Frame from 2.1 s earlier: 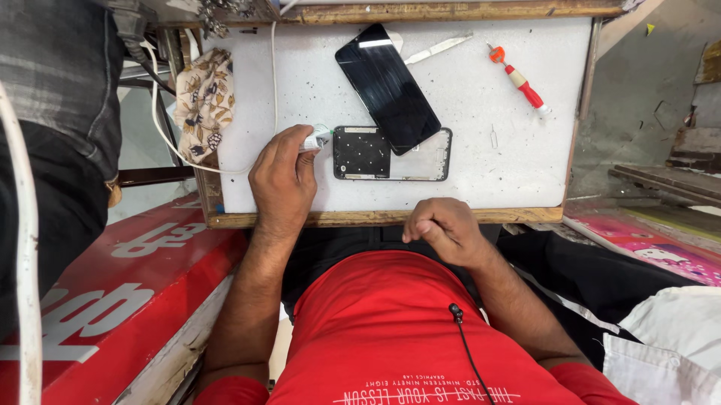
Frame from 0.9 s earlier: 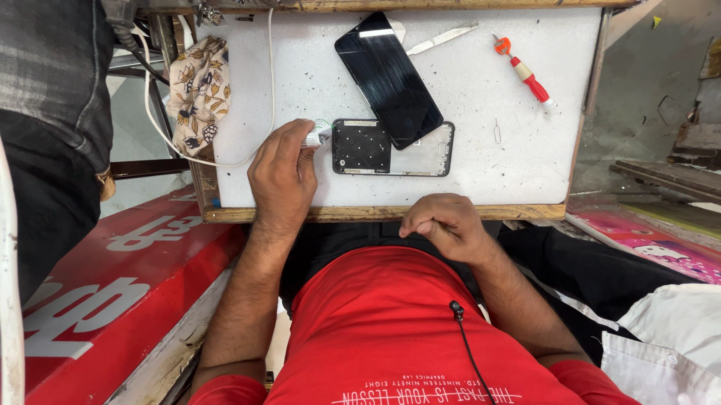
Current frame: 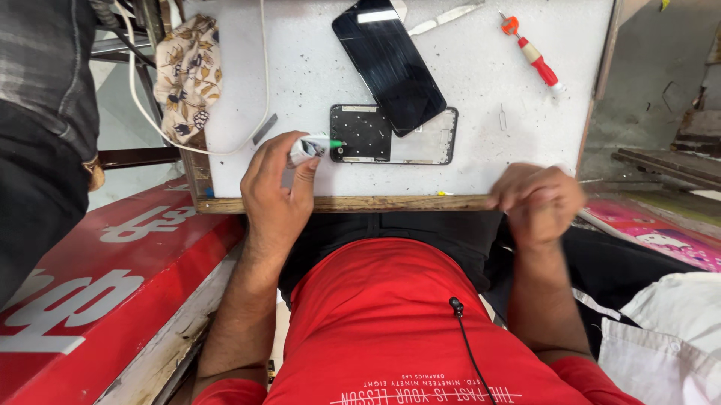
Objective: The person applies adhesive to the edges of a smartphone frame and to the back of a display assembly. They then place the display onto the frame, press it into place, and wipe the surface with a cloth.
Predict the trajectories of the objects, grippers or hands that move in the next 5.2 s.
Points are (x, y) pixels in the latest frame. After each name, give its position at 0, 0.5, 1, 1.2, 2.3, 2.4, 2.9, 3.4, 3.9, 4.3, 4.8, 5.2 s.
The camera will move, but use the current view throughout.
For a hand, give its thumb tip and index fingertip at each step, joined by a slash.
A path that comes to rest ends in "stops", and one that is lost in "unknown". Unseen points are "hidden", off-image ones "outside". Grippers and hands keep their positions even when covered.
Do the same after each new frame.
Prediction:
white glue tube with green nozzle: (311, 147) (367, 165) (375, 164) (374, 165) (366, 166) (365, 166) (358, 166) (349, 167) (346, 168) (340, 168) (336, 171) (333, 172)
left hand: (316, 154)/(301, 133) (371, 175)/(362, 155) (377, 173)/(368, 153) (376, 172)/(367, 154) (364, 173)/(360, 155) (361, 173)/(358, 155) (353, 171)/(351, 154) (345, 174)/(344, 156) (338, 173)/(338, 157) (334, 174)/(333, 158) (333, 175)/(329, 162) (331, 175)/(325, 162)
right hand: (547, 194)/(524, 196) (526, 158)/(545, 153) (519, 152)/(509, 168) (515, 151)/(507, 169) (510, 147)/(506, 148) (518, 149)/(510, 153) (520, 150)/(504, 168) (511, 145)/(510, 154) (517, 149)/(507, 166) (504, 146)/(502, 153) (498, 148)/(496, 158) (496, 148)/(493, 154)

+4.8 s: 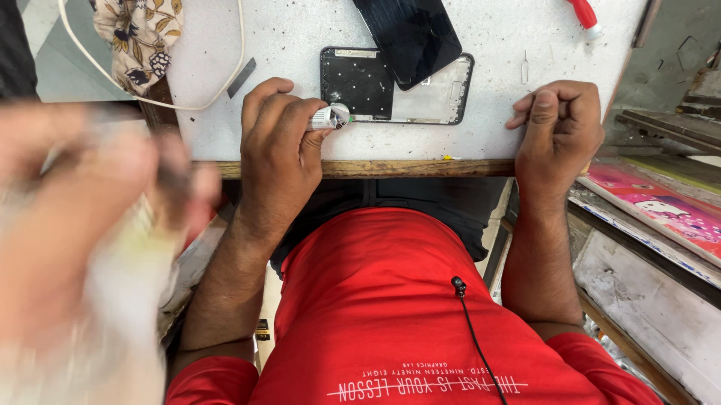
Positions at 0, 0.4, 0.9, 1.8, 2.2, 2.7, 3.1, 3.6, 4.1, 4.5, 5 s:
white glue tube with green nozzle: (330, 117) (326, 117) (318, 119) (300, 123) (305, 126) (295, 126) (290, 126) (286, 125) stops
left hand: (326, 122)/(320, 103) (324, 122)/(315, 104) (317, 123)/(307, 105) (298, 128)/(288, 109) (302, 130)/(292, 111) (297, 131)/(285, 112) (289, 132)/(280, 112) (285, 129)/(274, 111) (283, 131)/(268, 109) (289, 133)/(271, 111) (285, 134)/(274, 113)
right hand: (548, 87)/(541, 102) (544, 87)/(537, 97) (533, 92)/(532, 106) (511, 96)/(516, 100) (520, 96)/(520, 106) (528, 97)/(521, 105) (516, 98)/(519, 111) (542, 122)/(521, 138) (540, 103)/(546, 106) (541, 109)/(536, 127) (546, 115)/(529, 128)

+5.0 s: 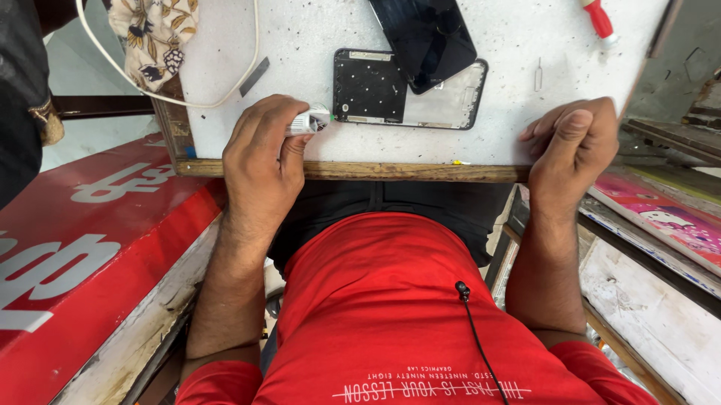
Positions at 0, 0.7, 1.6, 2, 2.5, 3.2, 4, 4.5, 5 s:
white glue tube with green nozzle: (309, 121) (310, 118) (310, 115) (312, 115) (312, 121) (311, 130) (350, 133) (385, 135) (400, 136)
left hand: (309, 127)/(299, 103) (307, 121)/(302, 99) (306, 115)/(301, 96) (308, 114)/(303, 96) (306, 122)/(304, 103) (307, 132)/(299, 111) (356, 140)/(344, 120) (387, 144)/(381, 120) (399, 146)/(398, 123)
right hand: (582, 114)/(559, 129) (530, 101)/(535, 110) (557, 99)/(548, 101) (573, 119)/(546, 136) (575, 115)/(564, 118) (576, 125)/(552, 136) (550, 121)/(541, 128) (549, 121)/(536, 132) (552, 127)/(542, 139)

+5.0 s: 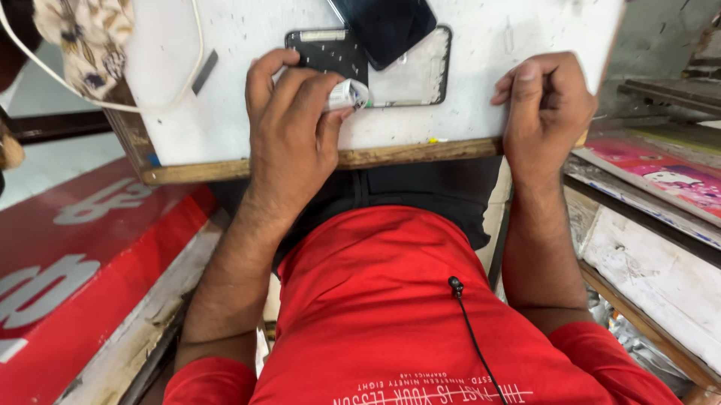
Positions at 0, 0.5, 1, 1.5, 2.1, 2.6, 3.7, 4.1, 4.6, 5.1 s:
white glue tube with green nozzle: (347, 96) (349, 88) (355, 81) (352, 76) (362, 76) (365, 76) (376, 80) stops
left hand: (349, 109)/(341, 79) (355, 96)/(342, 72) (359, 90)/(346, 66) (356, 86)/(345, 63) (363, 84)/(355, 60) (365, 85)/(358, 61) (374, 90)/(368, 64) stops
right hand: (528, 62)/(519, 81) (531, 54)/(521, 74) (533, 46)/(524, 60) (530, 39)/(523, 53) (539, 34)/(529, 43) (539, 38)/(529, 37) (510, 45)/(517, 50) (506, 50)/(515, 54) (507, 47)/(513, 50) (508, 42)/(511, 45)

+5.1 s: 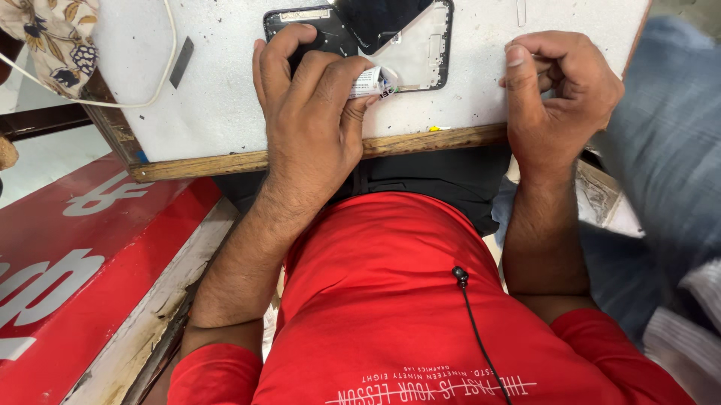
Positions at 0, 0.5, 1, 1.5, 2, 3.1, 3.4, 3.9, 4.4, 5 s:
white glue tube with green nozzle: (374, 82) (378, 82) (386, 80) (391, 76) (395, 79) (416, 78) (421, 76) (426, 73) (421, 73) (419, 74)
left hand: (374, 92)/(364, 65) (375, 96)/(369, 67) (383, 91)/(379, 64) (391, 87)/(384, 60) (395, 88)/(390, 60) (408, 85)/(408, 61) (408, 84)/(414, 57) (417, 83)/(420, 54) (417, 85)/(415, 53) (412, 81)/(409, 59)
right hand: (517, 42)/(520, 46) (522, 43)/(519, 49) (529, 41)/(523, 44) (547, 40)/(535, 45) (563, 52)/(538, 61) (556, 42)/(547, 39) (553, 37)/(546, 37) (570, 41)/(551, 47) (574, 48)/(551, 47) (573, 38)/(558, 34)

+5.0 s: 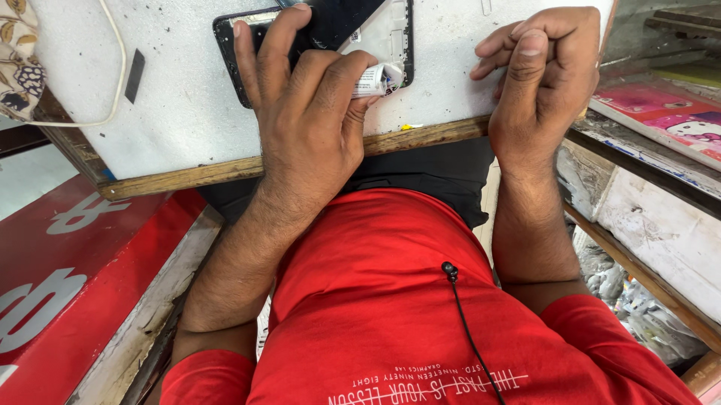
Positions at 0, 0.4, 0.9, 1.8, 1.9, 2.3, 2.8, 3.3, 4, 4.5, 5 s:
white glue tube with green nozzle: (379, 80) (382, 79) (387, 78) (388, 65) (387, 65) (391, 72) (387, 64) (384, 58) (386, 54) (384, 50) (384, 43)
left hand: (372, 88)/(367, 64) (371, 87)/(371, 64) (378, 83)/(377, 60) (380, 71)/(378, 45) (380, 71)/(379, 45) (379, 78)/(381, 56) (375, 69)/(376, 44) (369, 63)/(375, 34) (377, 63)/(375, 32) (370, 59)/(373, 28) (368, 53)/(372, 24)
right hand: (536, 37)/(523, 30) (534, 38)/(521, 33) (526, 40)/(523, 27) (523, 35)/(516, 23) (526, 37)/(513, 27) (525, 34)/(507, 34) stops

